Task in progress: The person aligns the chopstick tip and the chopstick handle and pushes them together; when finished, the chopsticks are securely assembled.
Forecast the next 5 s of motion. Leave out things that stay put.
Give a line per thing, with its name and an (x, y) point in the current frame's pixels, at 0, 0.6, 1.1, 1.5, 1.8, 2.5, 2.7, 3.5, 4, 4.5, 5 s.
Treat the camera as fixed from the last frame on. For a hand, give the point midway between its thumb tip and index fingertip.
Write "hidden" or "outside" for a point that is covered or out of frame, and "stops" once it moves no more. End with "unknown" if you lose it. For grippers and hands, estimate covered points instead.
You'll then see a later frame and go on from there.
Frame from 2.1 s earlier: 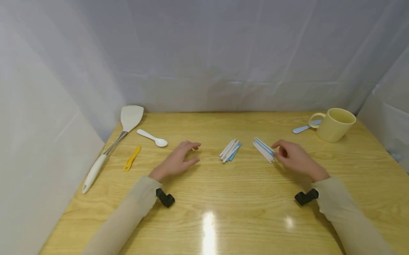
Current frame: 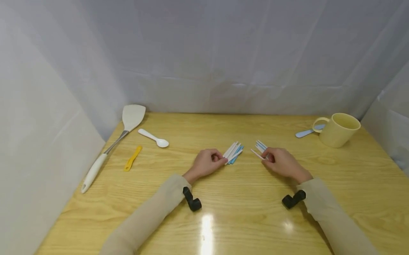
pale pink chopstick handle: (235, 157) (231, 155) (231, 148) (234, 150) (238, 153) (239, 154) (238, 154) (240, 156) (240, 156) (238, 157) (242, 156)
pale pink chopstick tip: (259, 156) (259, 157) (258, 152) (260, 140) (262, 137) stops
left hand: (219, 159) (219, 159) (218, 156) (220, 157) (222, 160) (223, 162) (223, 162) (224, 163) (224, 164) (224, 163) (227, 165)
right hand: (255, 158) (257, 159) (256, 155) (254, 148) (249, 143) (252, 137) (251, 138) stops

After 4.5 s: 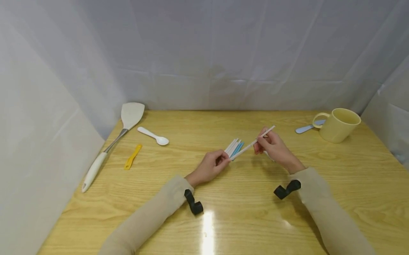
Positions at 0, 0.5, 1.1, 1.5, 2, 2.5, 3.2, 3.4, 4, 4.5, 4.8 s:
pale pink chopstick handle: (238, 154) (242, 154) (243, 170) (242, 177) (240, 178) (228, 169) (206, 161) (196, 157) (191, 158) (186, 157) (186, 158)
pale pink chopstick tip: (263, 135) (264, 133) (251, 139) (243, 144) (242, 145) (228, 139) (204, 134) (194, 133) (193, 138) stops
left hand: (224, 160) (227, 162) (237, 161) (238, 167) (237, 167) (225, 160) (202, 152) (193, 149) (187, 153) (184, 152) (183, 153)
right hand: (250, 139) (250, 138) (243, 145) (236, 150) (236, 148) (249, 144) (258, 147) (258, 149) (259, 152) stops

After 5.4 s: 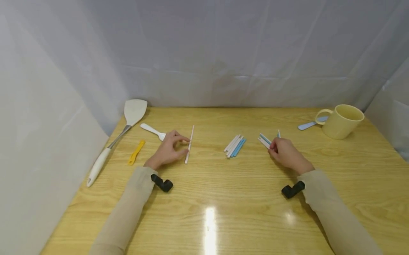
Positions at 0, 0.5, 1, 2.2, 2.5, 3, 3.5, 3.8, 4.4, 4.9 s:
pale pink chopstick handle: (234, 147) (234, 147) (234, 147) (236, 146) (238, 148) (241, 148) (242, 149) (244, 150) stops
pale pink chopstick tip: (265, 144) (264, 146) (263, 148) (263, 146) (264, 140) (269, 132) (277, 135) (273, 137) stops
left hand: (185, 146) (202, 148) (218, 154) (222, 155) (223, 155) (225, 156) stops
right hand: (263, 149) (262, 150) (262, 152) (262, 149) (262, 145) (261, 140) (263, 137) (260, 139) stops

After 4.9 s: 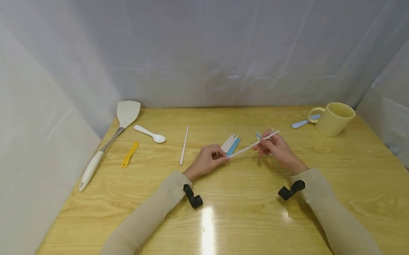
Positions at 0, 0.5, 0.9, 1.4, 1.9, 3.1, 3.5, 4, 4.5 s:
pale pink chopstick handle: (240, 152) (239, 152) (239, 152) (238, 154) (244, 158) (245, 175) (241, 173) (226, 168) (211, 163)
pale pink chopstick tip: (267, 138) (267, 139) (266, 140) (265, 140) (264, 139) (248, 144) (245, 143) (228, 139) (212, 136)
left hand: (222, 158) (222, 158) (222, 156) (222, 159) (228, 167) (241, 175) (238, 173) (224, 167) (210, 161)
right hand: (253, 140) (254, 141) (254, 141) (253, 143) (252, 141) (241, 150) (247, 145) (258, 141) (265, 143)

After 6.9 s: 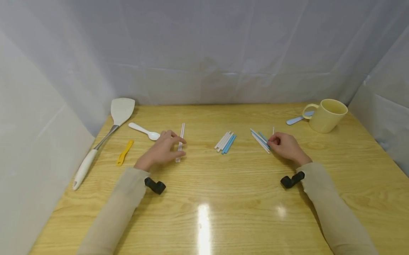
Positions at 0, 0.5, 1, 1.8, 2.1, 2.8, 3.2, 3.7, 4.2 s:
blue chopstick handle: (228, 145) (228, 145) (228, 145) (230, 145) (229, 147) (226, 150) (223, 152) (226, 154) (226, 148)
blue chopstick tip: (265, 140) (265, 140) (263, 140) (263, 140) (263, 140) (266, 132) (266, 132) (259, 132) (260, 127)
left hand: (182, 148) (195, 147) (211, 153) (219, 155) (221, 154) (218, 160) (215, 158) (214, 159) (214, 155)
right hand: (261, 142) (262, 147) (263, 147) (264, 146) (265, 145) (267, 140) (266, 139) (259, 136) (255, 135)

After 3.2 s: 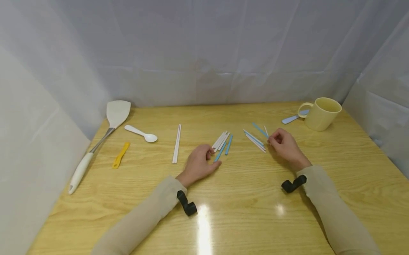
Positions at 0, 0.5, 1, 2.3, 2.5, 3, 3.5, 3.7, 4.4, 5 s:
blue chopstick handle: (220, 152) (222, 154) (223, 148) (229, 147) (229, 147) (230, 148) (231, 149) (231, 151) (228, 149) (225, 154)
blue chopstick tip: (261, 132) (255, 132) (256, 127) (255, 131) (255, 131) (254, 132) (253, 133) (252, 133) (246, 130) (227, 127)
right hand: (262, 138) (255, 135) (251, 135) (240, 134) (238, 135) (238, 137) (237, 140) (236, 140) (231, 138) (219, 138)

